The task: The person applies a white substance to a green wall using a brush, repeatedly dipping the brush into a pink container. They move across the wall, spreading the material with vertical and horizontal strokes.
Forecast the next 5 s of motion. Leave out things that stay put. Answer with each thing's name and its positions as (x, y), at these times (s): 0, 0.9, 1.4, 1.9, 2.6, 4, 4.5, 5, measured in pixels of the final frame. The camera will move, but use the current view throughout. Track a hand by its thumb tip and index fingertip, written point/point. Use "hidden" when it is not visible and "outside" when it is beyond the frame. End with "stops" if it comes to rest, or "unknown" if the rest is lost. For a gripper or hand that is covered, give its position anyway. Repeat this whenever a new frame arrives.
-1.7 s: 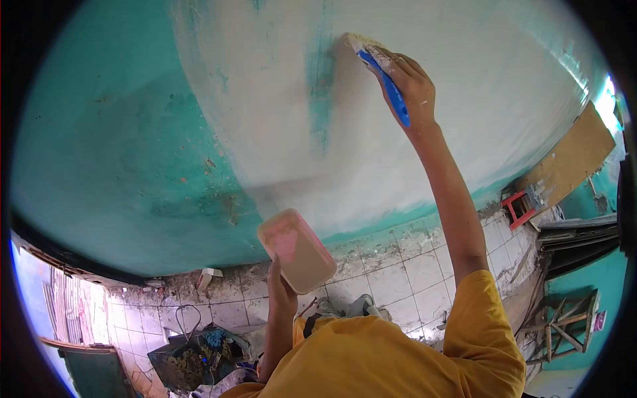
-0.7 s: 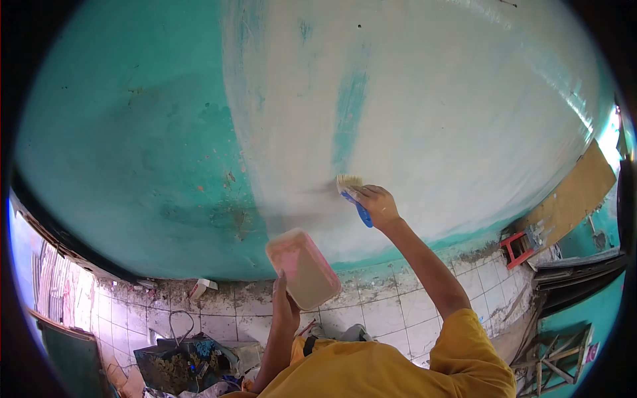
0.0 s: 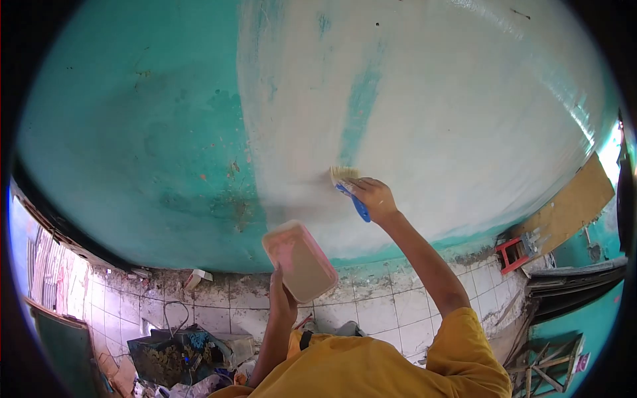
blue-handled paintbrush: (348, 190) (352, 177) (369, 134) (402, 38) (403, 34) (360, 142) (342, 229) (415, 273)
pink plastic container: (300, 262) (297, 264) (292, 263) (298, 259) (296, 255) (291, 271) (297, 261) (344, 245)
left hand: (277, 267)/(289, 261) (274, 269)/(287, 262) (268, 268)/(284, 258) (276, 265)/(288, 259) (275, 260)/(284, 258) (270, 277)/(278, 271) (280, 268)/(282, 266) (335, 257)/(326, 247)
right hand: (355, 188)/(343, 177) (357, 179)/(347, 168) (375, 135)/(362, 120) (403, 43)/(395, 25) (411, 36)/(396, 14) (367, 143)/(358, 129) (334, 231)/(332, 218) (416, 272)/(415, 262)

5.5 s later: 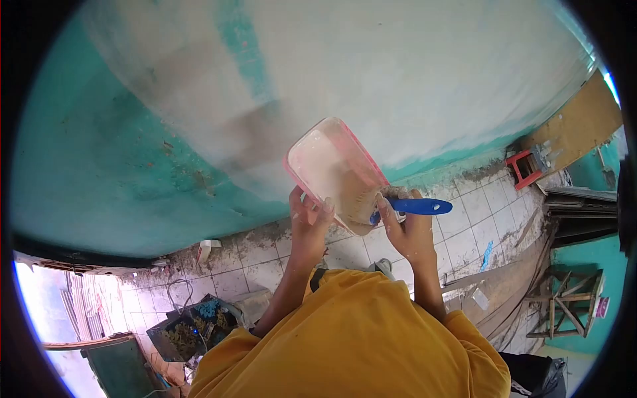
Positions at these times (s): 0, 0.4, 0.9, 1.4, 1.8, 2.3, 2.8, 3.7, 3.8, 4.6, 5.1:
blue-handled paintbrush: (390, 205) (466, 189) (509, 181) (509, 181) (507, 164) (508, 151) (526, 79) (540, 49) (526, 59) (511, 63) (500, 81)
pink plastic container: (336, 175) (402, 165) (451, 167) (459, 153) (450, 137) (453, 123) (473, 119) (487, 127) (488, 130) (461, 128) (447, 134)
left hand: (329, 201)/(310, 180) (400, 192)/(373, 175) (454, 188)/(427, 175) (463, 170)/(438, 159) (452, 150)/(426, 141) (449, 130)/(431, 123) (475, 131)/(457, 121) (491, 134)/(476, 133) (492, 136)/(476, 136) (462, 135)/(444, 133) (447, 140)/(431, 138)
right hand: (381, 205)/(384, 196) (465, 183)/(462, 183) (510, 174)/(506, 177) (512, 173)/(506, 175) (510, 154)/(502, 158) (519, 151)/(509, 148) (536, 85)/(528, 79) (546, 56)/(538, 47) (534, 64)/(525, 57) (521, 71)/(514, 66) (507, 83)/(501, 81)

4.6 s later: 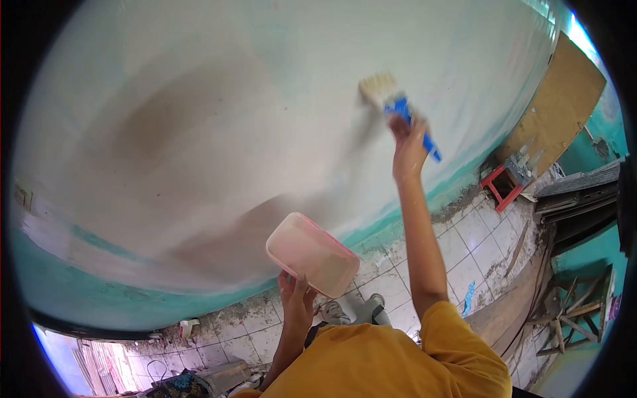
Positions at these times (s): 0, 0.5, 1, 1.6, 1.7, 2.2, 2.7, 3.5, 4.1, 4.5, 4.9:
blue-handled paintbrush: (399, 108) (389, 146) (365, 211) (369, 192) (367, 210) (380, 161) (378, 185) (372, 203) (379, 208) (405, 150) (388, 201)
pink plastic container: (313, 255) (293, 267) (288, 270) (292, 271) (292, 271) (294, 271) (294, 272) (292, 271) (293, 273) (300, 272) (307, 267)
left hand: (300, 275)/(293, 265) (281, 285)/(277, 274) (276, 286)/(273, 275) (279, 285)/(277, 274) (278, 286)/(276, 275) (280, 286)/(279, 272) (281, 288)/(277, 274) (281, 285)/(277, 271) (281, 288)/(277, 274) (289, 287)/(285, 273) (295, 282)/(290, 269)
right hand: (418, 116)/(408, 110) (400, 145)/(392, 144) (376, 208)/(372, 206) (380, 199)/(375, 196) (377, 210)/(373, 208) (395, 178)/(389, 171) (390, 186)/(383, 184) (382, 204)/(377, 205) (391, 211)/(386, 210) (423, 165)/(415, 160) (400, 202)/(395, 203)

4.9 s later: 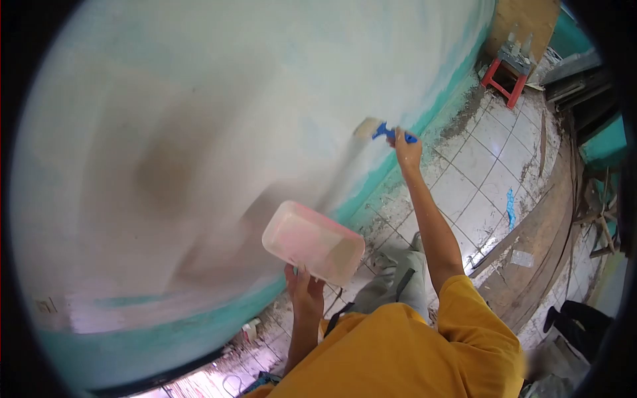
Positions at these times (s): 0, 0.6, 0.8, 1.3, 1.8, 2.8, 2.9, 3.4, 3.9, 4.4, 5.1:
blue-handled paintbrush: (383, 131) (425, 181) (439, 173) (478, 156) (485, 139) (449, 96) (450, 93) (471, 71) outside (436, 16) (437, 38)
pink plastic container: (313, 243) (344, 190) (372, 174) (409, 158) (409, 153) (386, 129) (389, 126) (429, 118) (446, 117) (440, 118) (443, 124)
left hand: (302, 266)/(296, 251) (363, 220)/(324, 208) (402, 208)/(351, 193) (431, 186)/(385, 180) (421, 177)/(387, 173) (389, 142)/(365, 147) (392, 140)/(368, 146) (434, 128)/(409, 136) (453, 127)/(426, 135) (447, 130)/(424, 138) (447, 134)/(427, 143)
right hand: (397, 127)/(392, 131) (447, 150)/(440, 167) (452, 148)/(450, 163) (494, 134)/(488, 148) (501, 117)/(496, 133) (464, 73)/(461, 91) (462, 72)/(461, 88) (483, 53)/(478, 69) (469, 5)/(456, 7) (450, 14)/(440, 16) (450, 38)/(441, 40)

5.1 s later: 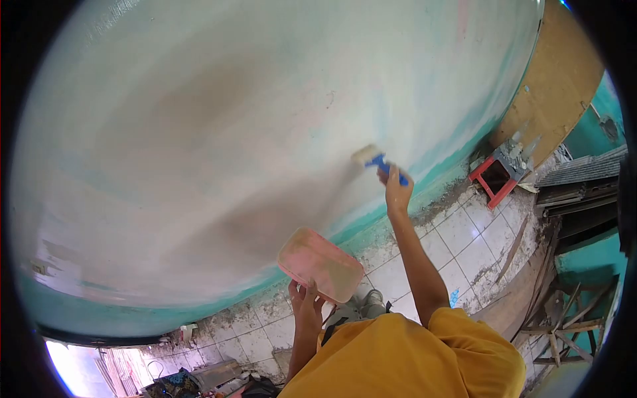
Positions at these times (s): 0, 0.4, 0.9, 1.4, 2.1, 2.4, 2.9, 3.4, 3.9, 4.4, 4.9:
blue-handled paintbrush: (379, 162) (382, 84) (383, 124) (391, 161) (396, 156) (400, 131) (391, 165) (407, 83) (392, 163) (418, 98) (434, 204)
pink plastic container: (320, 266) (319, 259) (312, 241) (312, 241) (314, 238) (313, 238) (307, 239) (310, 241) (307, 241) (317, 231) (364, 193)
left hand: (310, 281)/(303, 275) (308, 275)/(301, 267) (296, 254)/(293, 246) (297, 251)/(294, 244) (300, 249)/(295, 241) (299, 249)/(295, 241) (293, 250)/(288, 242) (297, 252)/(291, 243) (294, 253)/(290, 245) (301, 245)/(296, 234) (356, 211)/(340, 201)
right hand: (393, 164)/(385, 163) (410, 101)/(397, 94) (401, 123)/(391, 123) (410, 166)/(401, 162) (411, 163)/(404, 159) (418, 132)/(408, 132) (407, 172)/(399, 169) (434, 101)/(424, 93) (405, 164)/(398, 167) (449, 116)/(439, 109) (462, 197)/(455, 203)

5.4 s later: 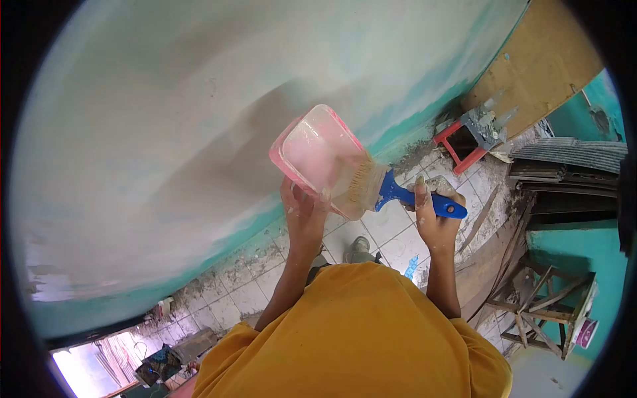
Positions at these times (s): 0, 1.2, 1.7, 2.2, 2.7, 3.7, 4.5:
blue-handled paintbrush: (394, 191) (423, 186) (426, 174) (379, 72) (365, 97) (372, 23) (378, 82)
pink plastic container: (322, 161) (349, 169) (348, 181) (295, 175) (276, 176) (277, 176) (285, 184)
left hand: (326, 193)/(298, 168) (354, 198)/(322, 181) (337, 196)/(323, 187) (279, 194)/(277, 186) (259, 192)/(261, 186) (258, 193)/(262, 184) (271, 197)/(269, 183)
right hand: (413, 184)/(417, 193) (444, 171)/(436, 185) (451, 160)/(443, 172) (404, 81)/(392, 79) (379, 97)/(371, 98) (398, 38)/(386, 35) (393, 90)/(385, 91)

